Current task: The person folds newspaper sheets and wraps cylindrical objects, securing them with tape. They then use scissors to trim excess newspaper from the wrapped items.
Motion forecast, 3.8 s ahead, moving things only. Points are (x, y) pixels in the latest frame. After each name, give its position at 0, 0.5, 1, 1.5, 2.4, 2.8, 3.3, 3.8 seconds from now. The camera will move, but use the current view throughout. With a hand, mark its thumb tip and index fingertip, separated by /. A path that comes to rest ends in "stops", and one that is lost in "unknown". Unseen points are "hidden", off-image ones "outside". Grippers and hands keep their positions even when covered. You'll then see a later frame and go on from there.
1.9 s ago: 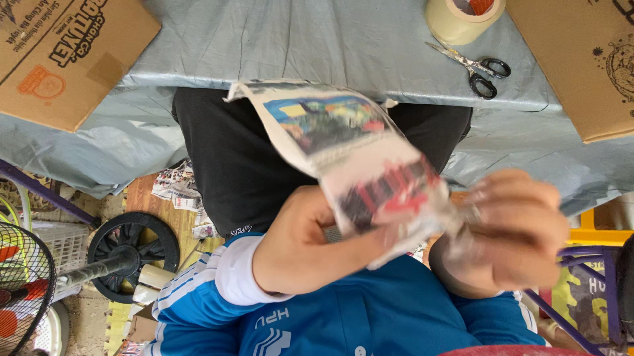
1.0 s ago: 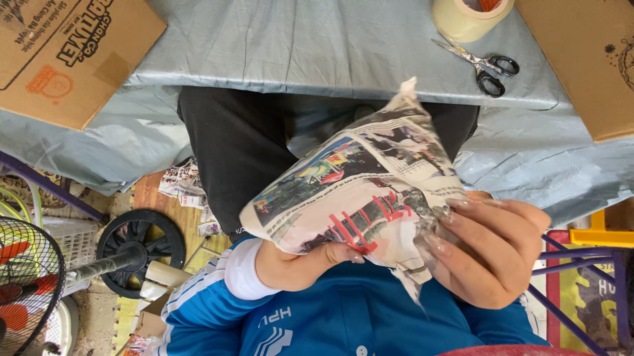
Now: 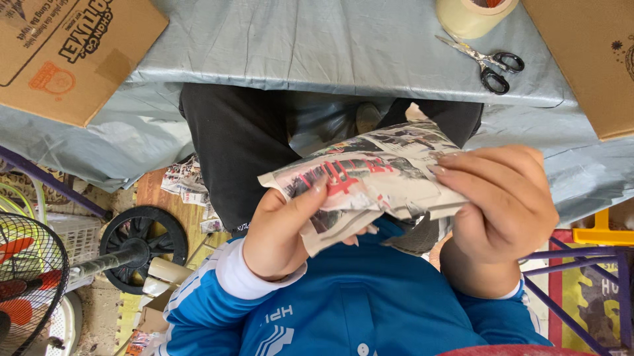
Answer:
newspaper sheet with colour photos: (371, 178) (398, 151) (396, 168) (395, 168) (393, 168) (409, 156) (338, 35) (336, 47)
left hand: (318, 183)/(353, 168) (272, 195)/(337, 155) (367, 196)/(363, 171) (377, 196)/(373, 174) (357, 187)/(356, 175) (331, 173)/(298, 89) unknown
right hand: (450, 194)/(447, 168) (454, 163)/(449, 156) (445, 175)/(437, 168) (396, 192)/(412, 165) (401, 188)/(411, 172) (463, 125)/(475, 114) outside (329, 67)/(319, 25)

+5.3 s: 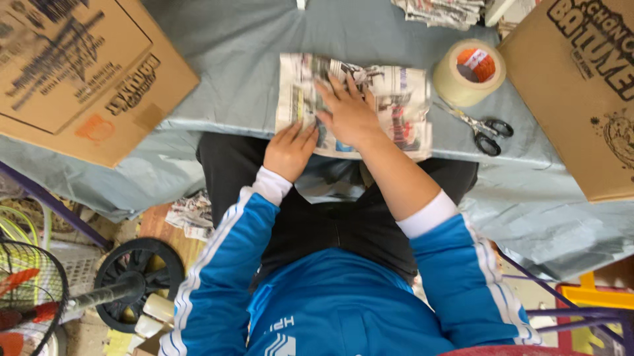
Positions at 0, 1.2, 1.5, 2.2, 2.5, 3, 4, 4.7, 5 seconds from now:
newspaper sheet with colour photos: (355, 107) (352, 110) (351, 119) (344, 116) (340, 121) (335, 108) (334, 103) (347, 113) (348, 112)
left hand: (316, 138)/(324, 121) (357, 77)/(322, 36) (344, 67)/(315, 24) (324, 160)/(344, 144) (309, 150)/(327, 140) (299, 136)/(315, 131) (351, 117)/(344, 79) (338, 171)/(349, 136) (323, 136)/(334, 122)
right hand: (311, 107)/(310, 69) (368, 87)/(391, 54) (385, 143)/(399, 103) (387, 182)/(386, 167) (407, 186)/(398, 147) (389, 139)/(379, 133) (366, 101)/(366, 74) (360, 161)/(361, 150) (365, 148)/(369, 121)

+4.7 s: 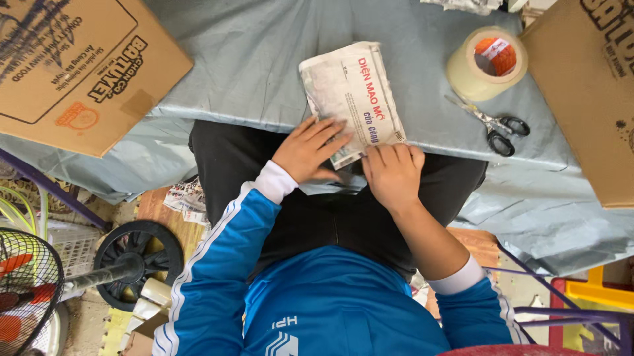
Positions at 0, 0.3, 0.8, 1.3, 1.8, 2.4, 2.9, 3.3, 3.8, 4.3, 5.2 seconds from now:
newspaper sheet with colour photos: (352, 104) (352, 103) (357, 96) (357, 99) (393, 88) outside outside outside outside outside hidden
left hand: (340, 166)/(353, 130) (324, 129)/(337, 114) (338, 81)/(352, 39) (354, 102)/(340, 50) (351, 97)/(358, 55) (371, 45)/(373, 34) (371, 50)/(373, 41) (370, 48)/(372, 38) (368, 49)/(370, 41) (369, 45)/(371, 35) (552, 92)/(592, 57)
right hand: (363, 155)/(365, 145) (370, 144)/(375, 115) (372, 82)/(383, 51) (355, 140)/(363, 87) (433, 109)/(418, 95) outside outside outside outside outside outside

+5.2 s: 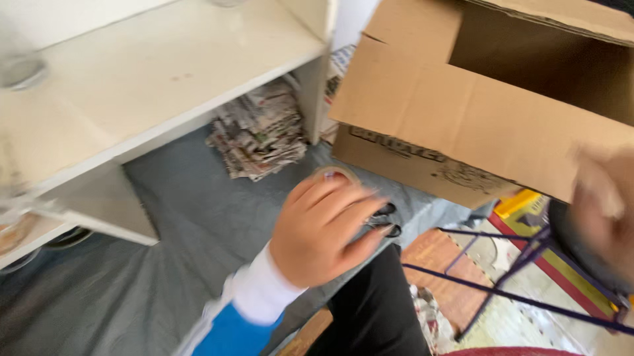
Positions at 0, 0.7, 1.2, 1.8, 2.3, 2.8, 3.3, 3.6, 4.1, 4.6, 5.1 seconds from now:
newspaper-wrapped cylinder: hidden (478, 115) (478, 115) (534, 84) (567, 66) (341, 149) (205, 199) (207, 200) (239, 210) (240, 216) (251, 217)
open printed cardboard box: (495, 99) (497, 128) (459, 161) (461, 148) (474, 122) (383, 148) stops
left hand: (370, 233)/(369, 209) (449, 196)/(435, 177) (416, 221)/(424, 221) (423, 211)/(429, 199) (446, 173)/(468, 123) (287, 233)/(259, 179) (177, 218)/(173, 202) (226, 225)/(216, 207) (255, 248)/(224, 209) (270, 254)/(243, 204) (278, 262)/(248, 210)
right hand: (548, 188)/(550, 156) (494, 168)/(479, 150) (435, 135)/(444, 121) (394, 122)/(387, 110) (557, 122)/(591, 104) unknown

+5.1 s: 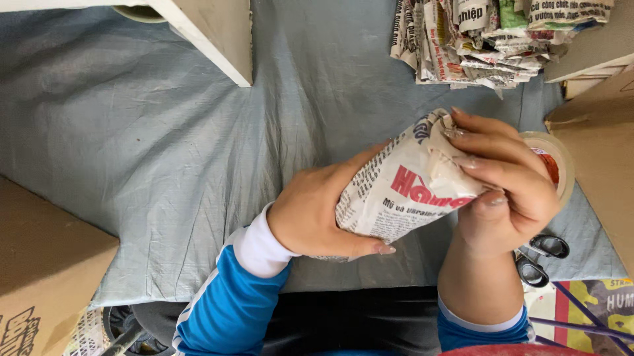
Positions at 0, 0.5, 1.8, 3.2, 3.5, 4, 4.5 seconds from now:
newspaper-wrapped cylinder: (401, 188) (377, 186) (378, 170) (396, 247) (388, 248) (387, 242) (387, 241)
black-handled scissors: (533, 255) (533, 255) (500, 252) (366, 340) (364, 333) (362, 345) (359, 333)
left hand: (379, 252)/(383, 143) (371, 220)/(376, 141) (358, 184)/(304, 157) (331, 278)/(318, 235) (333, 281)/(323, 233) (330, 278)/(317, 230) (319, 274)/(314, 229)
right hand: (486, 202)/(468, 162) (517, 231)/(538, 188) (506, 280)/(531, 268) outside/(355, 337) outside/(353, 332) outside/(349, 344) outside/(345, 335)

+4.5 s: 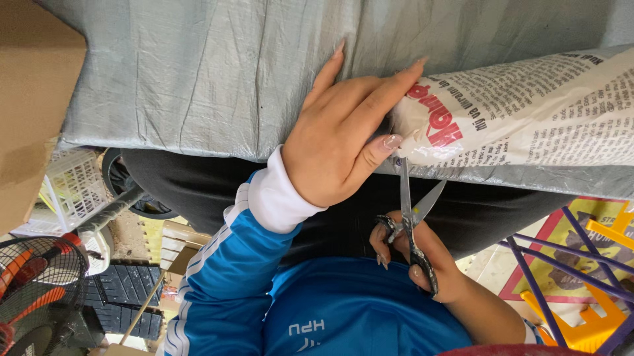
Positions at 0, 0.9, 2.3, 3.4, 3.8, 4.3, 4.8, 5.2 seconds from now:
newspaper-wrapped cylinder: (515, 111) (525, 105) (534, 99) (531, 112) stops
black-handled scissors: (408, 227) (411, 225) (481, 187) (473, 193) (466, 205) (477, 203) (477, 198) (465, 202)
left hand: (398, 144)/(404, 73) (397, 131)/(422, 83) (407, 170)/(427, 85) (418, 169)/(425, 73) stops
right hand: (415, 273)/(379, 227) (427, 274)/(380, 226) (486, 232)/(514, 182) (491, 234)/(531, 189) (473, 243)/(506, 219) (481, 237)/(513, 224) (480, 227)/(510, 212) (468, 240)/(476, 206)

